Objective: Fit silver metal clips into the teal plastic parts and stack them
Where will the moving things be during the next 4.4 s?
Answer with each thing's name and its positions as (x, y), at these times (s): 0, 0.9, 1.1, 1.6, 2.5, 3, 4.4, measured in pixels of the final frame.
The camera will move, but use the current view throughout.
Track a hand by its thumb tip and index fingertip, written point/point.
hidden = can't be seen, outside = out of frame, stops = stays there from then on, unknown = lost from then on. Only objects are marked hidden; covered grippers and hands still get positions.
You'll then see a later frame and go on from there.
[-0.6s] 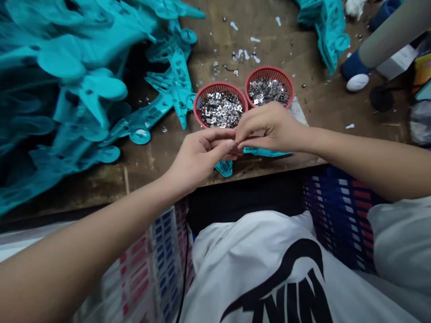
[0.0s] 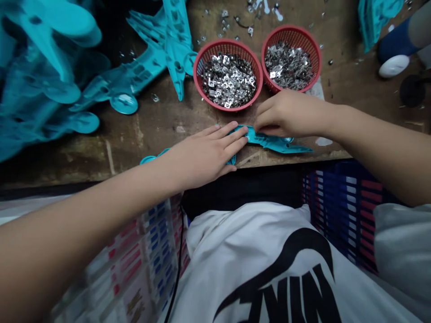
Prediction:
left hand: (234, 166)/(251, 141) (237, 169)/(250, 141) (234, 168)/(250, 143) (236, 169)/(250, 143) (232, 163)/(249, 138) (231, 163)/(249, 138) (223, 161)/(242, 129)
right hand: (254, 131)/(254, 137) (254, 128)/(254, 135) (254, 130)/(249, 135) (251, 130)/(253, 135) (256, 131)/(256, 130) (253, 128)/(256, 131) (278, 113)/(278, 111)

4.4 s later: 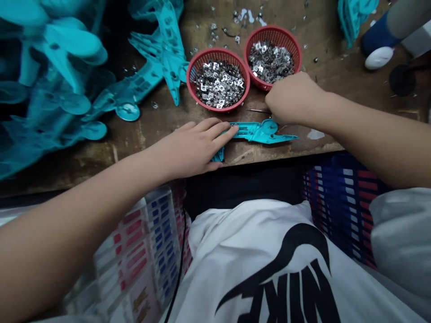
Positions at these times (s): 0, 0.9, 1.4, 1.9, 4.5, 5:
teal plastic part: (221, 139) (219, 140) (218, 138) (219, 135) (229, 133) (218, 136)
thin metal tool: (259, 110) (249, 128) hidden hidden hidden hidden
left hand: (219, 160)/(236, 129) (219, 160)/(236, 124) (227, 154)/(237, 126) (227, 146)/(239, 120) (228, 135)/(242, 126) (221, 141)/(237, 126)
right hand: (270, 111)/(271, 110) (260, 122)/(261, 128) unknown

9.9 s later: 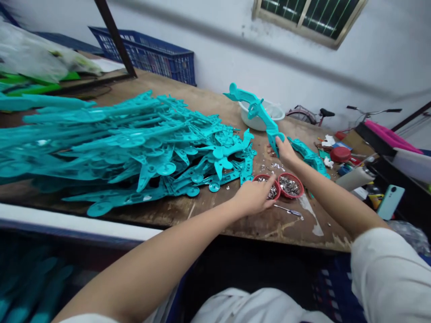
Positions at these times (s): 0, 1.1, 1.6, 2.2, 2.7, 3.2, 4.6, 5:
teal plastic part: (257, 109) (264, 214) stops
left hand: (273, 199)/(272, 180) (246, 220)/(242, 218) (259, 207)/(258, 198) (258, 201)/(259, 193) (256, 203)/(261, 192) (267, 227)/(274, 219) (262, 194)/(263, 192) (256, 184)/(257, 184)
right hand: (269, 135)/(269, 139) (287, 191)/(279, 188) (289, 192)/(283, 191) (291, 186)/(287, 184) (290, 207)/(285, 207) (290, 212)/(282, 212) (296, 202)/(289, 198) (292, 206)/(282, 203)

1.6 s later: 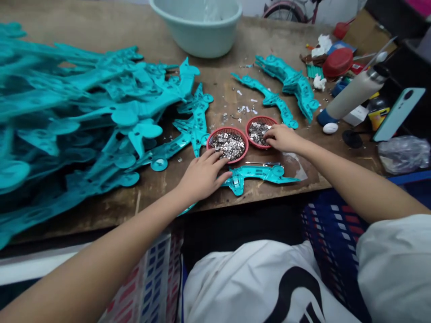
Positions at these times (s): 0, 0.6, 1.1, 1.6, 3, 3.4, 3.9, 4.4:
silver metal clip: hidden hidden hidden hidden hidden hidden (228, 134) (247, 139)
left hand: (227, 172)/(227, 160) (222, 165)/(225, 153) (220, 168)/(228, 152) (238, 191)/(249, 178) (226, 155)/(231, 151) (219, 143)/(223, 142) (228, 137)/(226, 134) (246, 151)/(240, 139)
right hand: (266, 140)/(260, 141) (264, 134)/(260, 132) (263, 161)/(258, 163) (268, 165)/(258, 168) (272, 153)/(265, 149) (267, 158)/(258, 157) (264, 152)/(252, 151) (254, 152)/(236, 140)

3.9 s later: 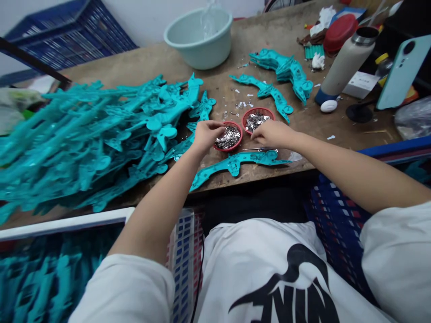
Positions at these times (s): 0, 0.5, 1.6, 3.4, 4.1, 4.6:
thin metal tool: (255, 150) (255, 150) (255, 150) (254, 159) (260, 144) (260, 143)
silver metal clip: (226, 127) (236, 128) (252, 158) (248, 160) hidden hidden
left hand: (225, 130)/(224, 128) (236, 138)/(231, 129) (240, 182)/(246, 180) (239, 171)/(246, 156) stops
right hand: (257, 139)/(248, 139) (243, 138)/(228, 130) (252, 155)/(251, 159) (255, 161)/(256, 160) (256, 167)/(253, 163) (264, 166)/(252, 163)

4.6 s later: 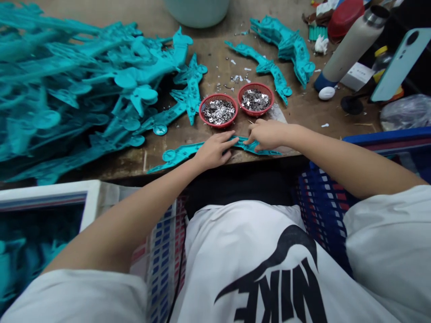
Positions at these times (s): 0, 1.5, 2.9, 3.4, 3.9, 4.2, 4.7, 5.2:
teal plastic part: (219, 145) (264, 53) (261, 54) stops
teal plastic part: (189, 98) (189, 98) (192, 103) (184, 61) outside (229, 120) (220, 159) (218, 152)
left hand: (228, 153)/(239, 140) (238, 206)/(230, 207) (239, 197)/(234, 199) (239, 192)/(236, 193) (235, 184)/(234, 184) (234, 174)/(255, 165) (221, 183)/(237, 162) (220, 171)/(237, 154)
right hand: (257, 150)/(244, 146) (274, 76)/(282, 69) (187, 95)/(193, 70) (174, 46)/(176, 37) (222, 20)/outside (246, 131)/(237, 112) (267, 131)/(262, 134) (264, 110)/(260, 109)

